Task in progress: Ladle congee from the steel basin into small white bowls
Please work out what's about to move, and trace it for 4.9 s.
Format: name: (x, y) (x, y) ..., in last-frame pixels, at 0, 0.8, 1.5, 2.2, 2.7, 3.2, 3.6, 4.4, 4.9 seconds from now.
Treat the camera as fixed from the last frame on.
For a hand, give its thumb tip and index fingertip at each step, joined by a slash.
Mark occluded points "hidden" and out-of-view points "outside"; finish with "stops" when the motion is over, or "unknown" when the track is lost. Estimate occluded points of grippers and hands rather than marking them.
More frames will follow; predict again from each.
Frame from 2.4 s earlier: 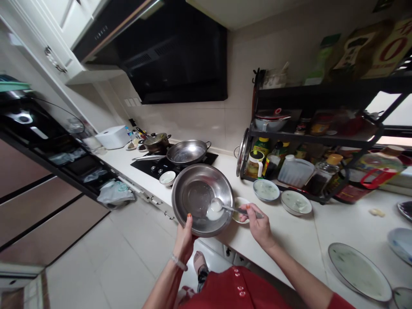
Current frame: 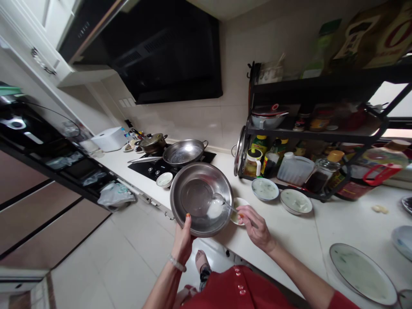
steel basin: hidden (202, 200) (200, 198) (204, 198) (204, 198) (203, 197) (204, 197) (212, 193) (227, 191)
steel ladle: (234, 210) (243, 210) (268, 217) (238, 214) (242, 210) (261, 210) (270, 218) (263, 222) (263, 221)
right hand: (244, 214)/(238, 216) (260, 203)/(254, 207) (283, 216)/(275, 217) (247, 220)/(241, 220) (259, 205)/(252, 209) (282, 205)/(274, 208) (286, 216)/(277, 217) (273, 230)/(264, 229) (273, 228)/(265, 226)

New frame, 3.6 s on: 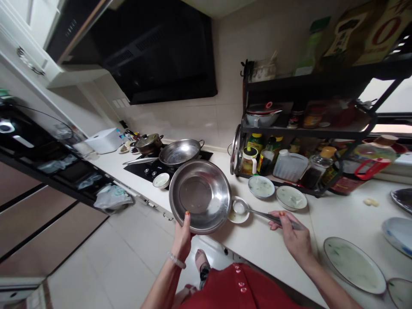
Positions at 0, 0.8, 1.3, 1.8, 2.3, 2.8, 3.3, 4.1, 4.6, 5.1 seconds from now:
steel basin: (200, 197) (209, 192) (223, 190) (231, 190) (231, 190) (230, 190) (232, 190) (227, 187) (221, 186) (191, 189)
steel ladle: (265, 215) (258, 219) (258, 217) (260, 219) (260, 221) (260, 223) (257, 222) (254, 222) (253, 221) (261, 220)
left hand: (192, 211)/(194, 211) (197, 211)/(190, 202) (207, 210)/(196, 194) (211, 216)/(202, 197) (211, 215)/(200, 196) (210, 215)/(201, 196) (212, 215)/(202, 195) (207, 212)/(198, 194) (204, 209)/(194, 197) (187, 210)/(184, 206)
right hand: (281, 213)/(273, 214) (269, 227)/(260, 226) (269, 225)/(260, 224) (271, 227)/(262, 224) (271, 230)/(262, 229) (274, 234)/(265, 230) (272, 235)/(263, 230) (265, 239)/(253, 231) (262, 232)/(253, 224) (276, 230)/(265, 224)

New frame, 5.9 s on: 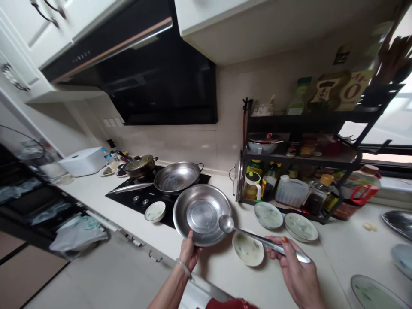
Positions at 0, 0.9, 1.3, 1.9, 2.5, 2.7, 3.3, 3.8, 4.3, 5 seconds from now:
steel basin: (202, 215) (208, 205) (208, 207) (207, 211) stops
steel ladle: (259, 239) (219, 233) (220, 235) (221, 239) (222, 233) (219, 224) stops
small white bowl with dark rim: (380, 295) (380, 295) (380, 295) (380, 295) (380, 295) (380, 295) (380, 295) (380, 295) (383, 308) (379, 306)
left hand: (195, 230)/(197, 230) (198, 213)/(202, 216) (197, 214)/(200, 216) (196, 224)/(201, 230) (206, 233)/(211, 241) (220, 234)/(227, 244) (251, 278)/(253, 282) (335, 289)/(333, 301) (365, 299)/(349, 291) (363, 292)/(356, 291)
right hand: (283, 240)/(274, 240) (212, 249)/(206, 244) (214, 253)/(208, 248) (232, 268)/(221, 254) (235, 270)/(225, 259) (233, 270)/(223, 258) outside/(322, 308) outside outside outside

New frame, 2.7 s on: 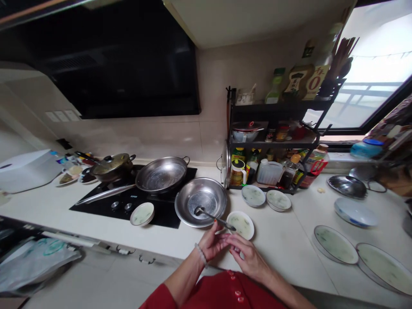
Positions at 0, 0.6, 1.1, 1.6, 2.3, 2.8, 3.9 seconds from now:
small white bowl with dark rim: (335, 245) (335, 245) (335, 245) (333, 243) (331, 243) (320, 242) (189, 199)
small white bowl with dark rim: (385, 269) (385, 269) (385, 269) (385, 266) (387, 266) hidden (228, 190)
left hand: (215, 221)/(222, 228) (249, 251)/(249, 253) (306, 240)/(304, 249) (323, 241)/(312, 239) (321, 236)/(316, 237) (310, 234)/(306, 237) (182, 199)/(185, 199)
right hand: (233, 249)/(223, 241) (302, 266)/(299, 256) (382, 288)/(393, 291) (380, 281)/(376, 271) (378, 281)/(382, 276) unknown

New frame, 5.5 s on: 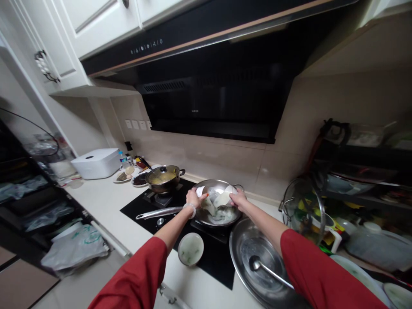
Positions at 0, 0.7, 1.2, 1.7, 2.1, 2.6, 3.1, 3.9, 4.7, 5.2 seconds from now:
small white bowl with dark rim: (203, 197) (208, 193) (211, 200) (410, 308) outside outside outside outside outside outside
small white bowl with dark rim: (227, 197) (224, 191) (243, 195) outside outside outside outside outside outside outside
small white bowl with blue pattern: (357, 275) (357, 275) (357, 275) (357, 275) (357, 275) (357, 275) (357, 275) (357, 275) (357, 275) (360, 283)
small white bowl: (399, 297) (399, 297) (399, 297) (399, 297) (399, 297) (399, 297) (399, 297) (399, 297) (399, 297) outside
left hand: (207, 194)/(199, 189) (210, 203)/(210, 188) (206, 195)/(207, 198) (375, 283)/(371, 284) outside outside outside outside (370, 301)/(370, 307) (361, 296)/(345, 282)
right hand: (229, 190)/(233, 188) (228, 202)/(225, 186) (251, 198)/(250, 196) outside unknown

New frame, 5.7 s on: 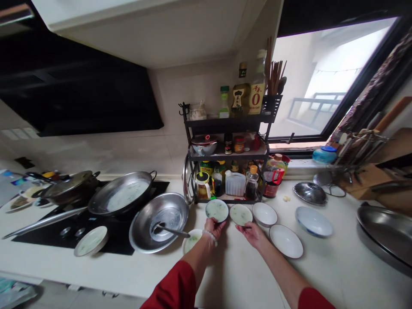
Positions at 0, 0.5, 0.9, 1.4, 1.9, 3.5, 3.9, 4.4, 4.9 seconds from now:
small white bowl with blue pattern: (217, 210) (218, 214) (222, 217) (213, 219) (147, 212) (102, 187) (102, 185) (103, 186) hidden
small white bowl: (241, 215) (245, 230) (253, 240) (253, 237) (202, 214) (144, 179) (133, 177) stops
left hand: (218, 218)/(215, 213) (220, 222)/(218, 216) (221, 225)/(220, 219) (207, 231)/(210, 221) (134, 227)/(149, 212) (100, 193)/(101, 182) (96, 201)/(103, 181) (97, 202)/(103, 184) unknown
right hand: (243, 224)/(243, 220) (251, 243)/(251, 235) (260, 254)/(260, 247) (261, 252)/(260, 242) (203, 226)/(203, 218) (134, 180)/(141, 170) (127, 185)/(125, 172) (127, 187)/(126, 173) (128, 178)/(136, 174)

